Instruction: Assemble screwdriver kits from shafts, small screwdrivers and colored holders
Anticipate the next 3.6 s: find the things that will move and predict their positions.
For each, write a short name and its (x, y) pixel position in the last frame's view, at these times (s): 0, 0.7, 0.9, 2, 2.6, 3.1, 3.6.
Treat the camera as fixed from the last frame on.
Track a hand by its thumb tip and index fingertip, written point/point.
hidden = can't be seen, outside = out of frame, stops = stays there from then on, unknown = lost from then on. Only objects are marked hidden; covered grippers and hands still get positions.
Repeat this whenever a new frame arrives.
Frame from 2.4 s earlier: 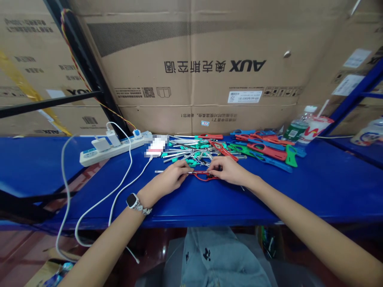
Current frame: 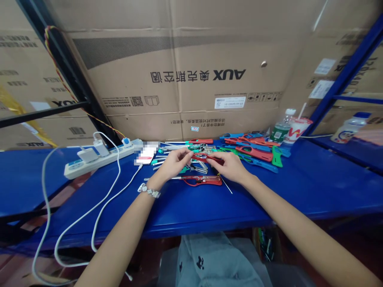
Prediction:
red plastic holder shell: (209, 159) (229, 167) (234, 169) stops
small metal shaft with green tip: hidden (185, 169) (185, 170) (193, 173) (191, 179) (194, 180) (194, 180)
left hand: (194, 153)/(191, 161) (185, 171)/(182, 170) (186, 173)/(183, 173) (191, 171)/(196, 172) (187, 178)/(190, 180) (190, 178)/(193, 179) (192, 178)/(193, 180)
right hand: (209, 159)/(207, 160) (206, 160)/(206, 158) (196, 165)/(196, 166) (197, 169)/(199, 174) (201, 178)/(197, 172) (201, 178)/(197, 173) (200, 178)/(199, 176)

